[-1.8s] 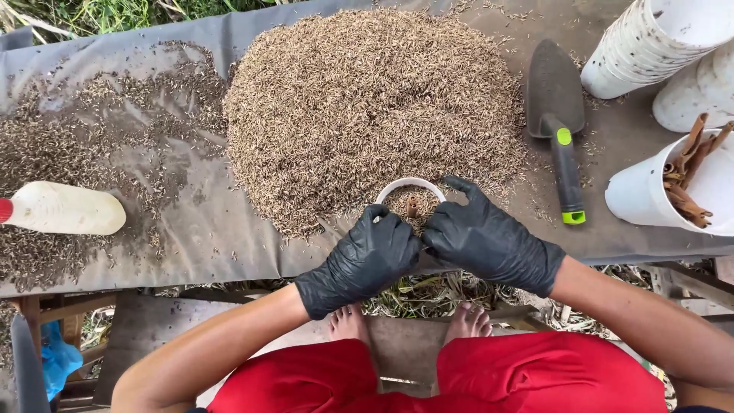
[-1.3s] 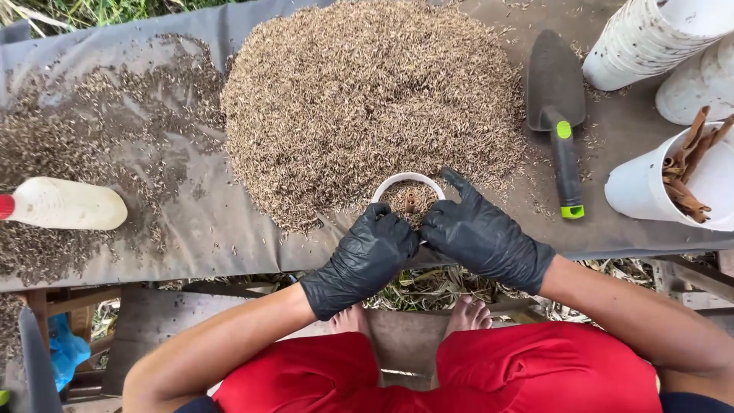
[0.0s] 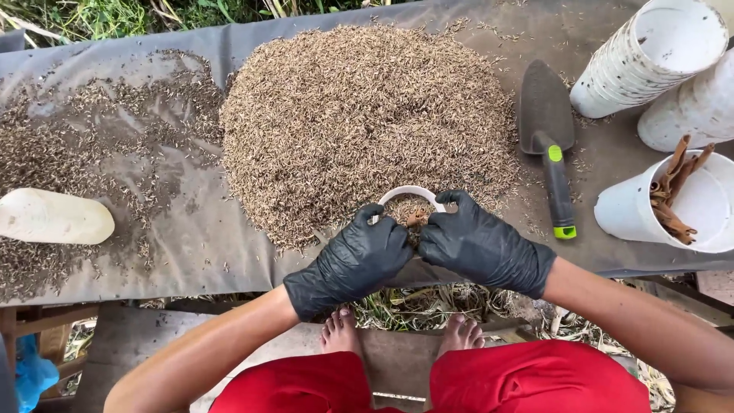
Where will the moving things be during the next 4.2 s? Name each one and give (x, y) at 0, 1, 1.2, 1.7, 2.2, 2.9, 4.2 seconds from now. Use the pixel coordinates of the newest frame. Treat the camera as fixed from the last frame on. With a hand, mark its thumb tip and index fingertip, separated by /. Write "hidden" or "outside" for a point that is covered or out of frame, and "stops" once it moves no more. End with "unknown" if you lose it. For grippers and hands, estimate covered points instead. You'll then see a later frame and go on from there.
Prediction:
left hand: (412, 253)/(403, 244) (407, 260)/(392, 241) (416, 280)/(394, 251) (412, 256)/(397, 245) (387, 240)/(394, 242) (412, 257)/(399, 254) (406, 277)/(405, 243)
right hand: (422, 250)/(431, 241) (429, 249)/(437, 240) (429, 243)/(434, 237) (423, 262)/(434, 242) (418, 261)/(429, 250) (426, 268)/(426, 247) (425, 269)/(416, 248)

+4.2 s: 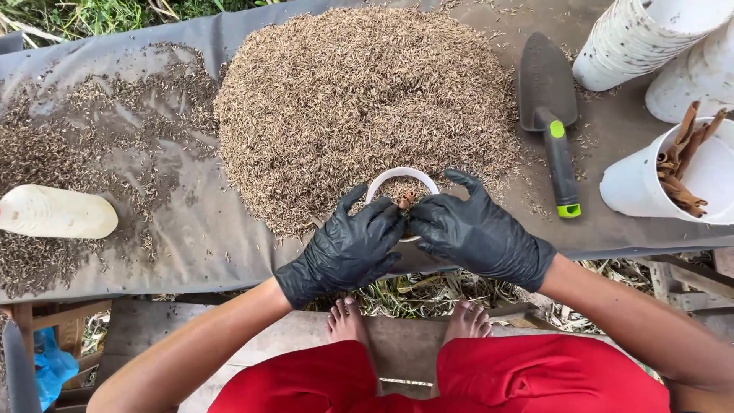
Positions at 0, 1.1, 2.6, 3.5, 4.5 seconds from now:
gray garden trowel with green accents: (552, 118) (552, 118) (552, 118) (573, 213) (522, 196)
left hand: (402, 258)/(401, 225) (389, 250)/(392, 197) (407, 261)/(391, 205) (418, 240)/(398, 174) (435, 238)/(391, 155)
right hand: (420, 250)/(411, 229) (428, 243)/(426, 202) (454, 222)/(460, 164) (607, 267)/(597, 211) (588, 256)/(566, 197)

